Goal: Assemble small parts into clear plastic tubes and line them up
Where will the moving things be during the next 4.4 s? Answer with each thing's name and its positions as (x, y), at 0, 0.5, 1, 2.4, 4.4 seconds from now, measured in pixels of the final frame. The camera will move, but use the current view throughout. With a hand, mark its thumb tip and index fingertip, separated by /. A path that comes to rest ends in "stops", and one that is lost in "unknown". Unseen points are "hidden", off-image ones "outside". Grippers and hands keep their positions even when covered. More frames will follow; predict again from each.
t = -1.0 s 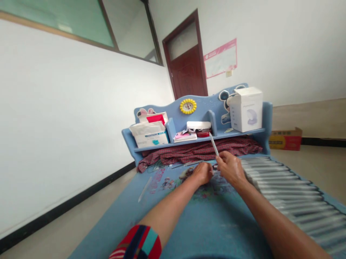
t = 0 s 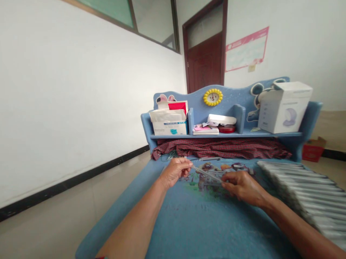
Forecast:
clear plastic pen tube: (210, 176) (210, 176) (210, 176) (208, 170) (227, 171)
clear plastic pen tube: (164, 173) (164, 173) (164, 173) (164, 173) (158, 180)
left hand: (193, 165)/(191, 166) (197, 167)/(194, 170) (198, 166)/(194, 168) (198, 160)/(194, 165) (164, 171)/(161, 169)
right hand: (223, 184)/(223, 189) (222, 183)/(225, 190) (220, 182)/(223, 191) (222, 178)/(220, 172) (233, 175)/(233, 178)

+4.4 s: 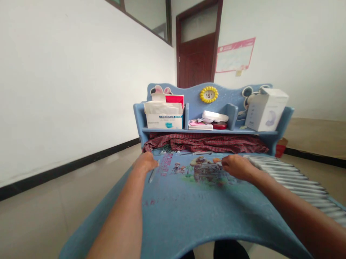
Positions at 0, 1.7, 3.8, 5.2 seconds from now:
clear plastic pen tube: (221, 163) (198, 165) hidden hidden
clear plastic pen tube: (152, 174) (176, 165) (182, 159) (205, 170)
left hand: (158, 166)/(154, 163) (181, 167)/(181, 168) (194, 156)/(192, 156) (206, 171)/(203, 169)
right hand: (226, 166)/(225, 169) (208, 172)/(206, 173) (207, 164)/(206, 165) (216, 160)/(215, 159)

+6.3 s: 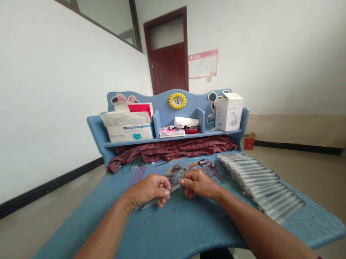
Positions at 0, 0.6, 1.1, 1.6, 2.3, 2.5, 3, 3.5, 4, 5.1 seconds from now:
clear plastic pen tube: (162, 196) (162, 200) (162, 202) (171, 193) (175, 186) (176, 186) (174, 187) (175, 184) (176, 182) (174, 179)
thin pen refill: hidden hidden hidden hidden hidden hidden hidden hidden (170, 156) (160, 173)
left hand: (172, 195)/(169, 193) (172, 201)/(170, 198) (172, 202)/(170, 199) (172, 198)/(171, 195) (174, 190)/(173, 190) (174, 191)/(174, 191) (194, 162)/(195, 164) (203, 161)/(206, 164) (176, 155)/(176, 153) (159, 175)/(160, 170)
right hand: (178, 182)/(186, 190) (178, 186)/(185, 194) (178, 185)/(187, 196) (178, 184)/(188, 194) (180, 183)/(185, 187) (181, 189)/(182, 187) (182, 191)/(182, 187) (183, 188)/(184, 187) (184, 187)/(184, 190) (183, 185)/(184, 189)

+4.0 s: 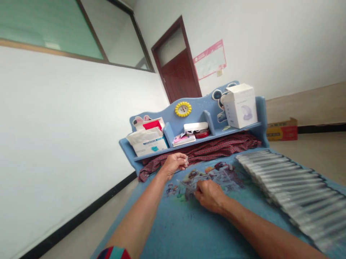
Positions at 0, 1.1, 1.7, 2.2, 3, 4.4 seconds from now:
clear plastic pen tube: (190, 187) (188, 184) (187, 186) (185, 188) (189, 189) (193, 179)
thin pen refill: (182, 163) (176, 178) (176, 184) (175, 180) (181, 185) hidden
left hand: (187, 161)/(188, 159) (175, 181)/(175, 176) (172, 184)/(173, 183) (172, 172)/(172, 177) (179, 176)/(177, 181) (185, 184)/(185, 187)
right hand: (197, 192)/(199, 195) (196, 190)/(199, 194) (197, 189)/(199, 194) (193, 195)/(194, 198) (196, 196)/(197, 197) (213, 187)/(211, 184)

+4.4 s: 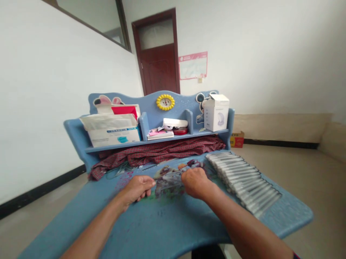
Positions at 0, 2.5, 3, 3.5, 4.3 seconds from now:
clear plastic pen tube: (167, 177) (163, 181) (166, 182) (172, 184) (179, 178)
left hand: (157, 183)/(155, 186) (157, 189)/(156, 193) (157, 191)/(157, 195) (165, 192)/(166, 193) (177, 192)/(179, 189)
right hand: (187, 184)/(185, 182) (191, 165)/(191, 163) (183, 182)/(180, 183) (185, 184)/(177, 182) (186, 179)/(185, 179)

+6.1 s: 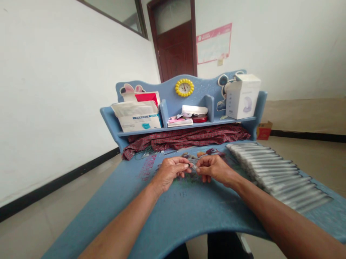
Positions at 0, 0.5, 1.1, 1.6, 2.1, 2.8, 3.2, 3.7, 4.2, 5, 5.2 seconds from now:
clear plastic pen tube: hidden hidden hidden hidden hidden (162, 159) (152, 163) (154, 161) (151, 160) (152, 167) (152, 168)
left hand: (190, 166)/(190, 164) (186, 171)/(186, 173) (187, 164)/(183, 169) (192, 150)/(191, 148) (193, 149)/(190, 147) (166, 157)/(166, 156) (156, 161)/(158, 156) (155, 162)/(157, 160) (150, 163)/(153, 161) (155, 166)/(157, 165) (157, 167)/(159, 166)
right hand: (196, 171)/(197, 171) (198, 171)/(198, 171) (201, 169)/(199, 171) (202, 167)/(198, 169) (206, 166)/(201, 164) (201, 171)/(200, 174) (196, 172)/(196, 174) (175, 156)/(175, 156) (173, 158)/(171, 157) (181, 152)/(179, 155) (181, 153)/(179, 155)

